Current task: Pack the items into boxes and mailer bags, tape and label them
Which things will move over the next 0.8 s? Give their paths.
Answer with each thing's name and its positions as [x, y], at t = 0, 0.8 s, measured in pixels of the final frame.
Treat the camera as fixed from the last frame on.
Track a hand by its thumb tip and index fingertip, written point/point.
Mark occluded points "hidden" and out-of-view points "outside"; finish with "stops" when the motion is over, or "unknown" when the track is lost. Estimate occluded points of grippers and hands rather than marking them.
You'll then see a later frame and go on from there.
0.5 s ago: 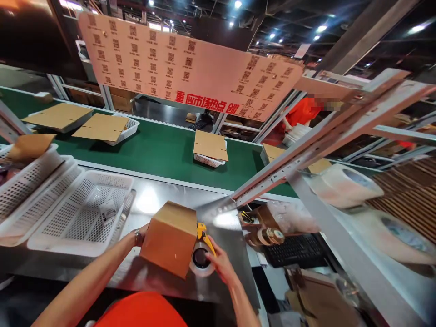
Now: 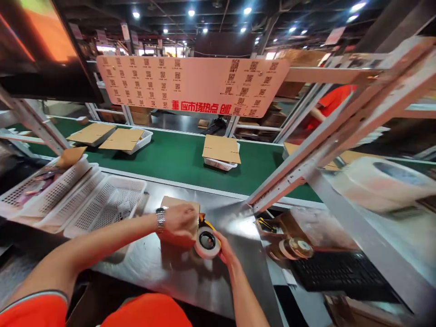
small brown cardboard box: [179, 221] [173, 214]
tape roll with yellow dispenser: [207, 240] [200, 295]
right hand: [211, 231]/[205, 231] [205, 279]/[196, 270]

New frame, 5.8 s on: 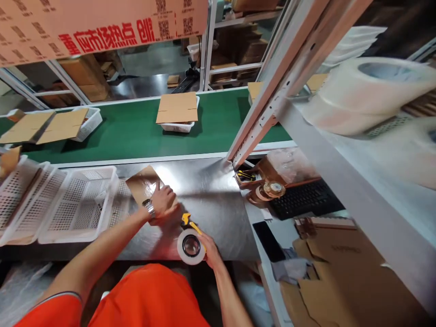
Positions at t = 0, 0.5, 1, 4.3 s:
small brown cardboard box: [150, 193] [148, 194] [141, 212] [120, 213]
tape roll with yellow dispenser: hidden hidden [222, 215] [184, 241]
left hand: [177, 209]/[175, 203] [181, 187]/[176, 184] [149, 242]/[151, 232] unknown

